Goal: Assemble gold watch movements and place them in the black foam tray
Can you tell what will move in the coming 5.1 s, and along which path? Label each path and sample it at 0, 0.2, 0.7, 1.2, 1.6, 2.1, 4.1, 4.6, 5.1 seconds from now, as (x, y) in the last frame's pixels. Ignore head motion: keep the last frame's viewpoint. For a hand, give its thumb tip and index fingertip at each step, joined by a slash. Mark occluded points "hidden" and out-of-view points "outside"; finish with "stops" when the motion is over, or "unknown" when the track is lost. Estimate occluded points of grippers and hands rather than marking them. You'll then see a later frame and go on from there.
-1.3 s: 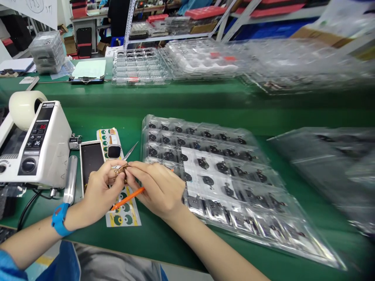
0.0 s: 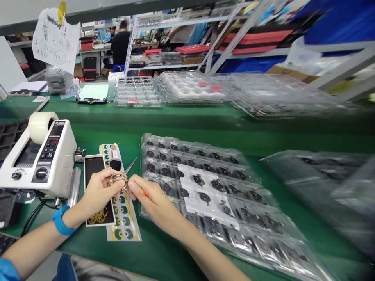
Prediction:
orange plastic stick: (145, 192) (152, 186) (157, 190) (150, 183) (143, 176) (149, 175) hidden (139, 157) (171, 154)
gold watch case: (119, 181) (119, 179) (135, 177) (130, 176) (125, 175) (125, 181) hidden (126, 133) (126, 133)
gold watch case: hidden hidden outside outside hidden hidden outside outside (115, 243)
left hand: (129, 180)/(127, 180) (119, 179)/(127, 177) (73, 215)/(78, 202) (34, 206)/(33, 217) (104, 196)/(96, 214) (129, 184)/(118, 196) outside outside (117, 215)/(112, 212)
right hand: (128, 180)/(136, 197) (125, 178)/(133, 196) (126, 192)/(127, 192) unknown

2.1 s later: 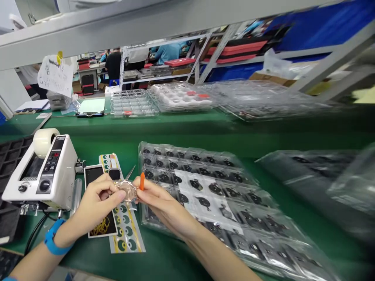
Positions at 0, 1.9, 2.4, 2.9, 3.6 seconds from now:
orange plastic stick: (142, 183) hidden (136, 167) (163, 162) (156, 192)
gold watch case: (127, 192) hidden (125, 144) stops
gold watch case: hidden outside outside (108, 238) (114, 175)
left hand: (125, 192)/(117, 204) outside outside (115, 221)/(110, 219) (116, 177)/(118, 168)

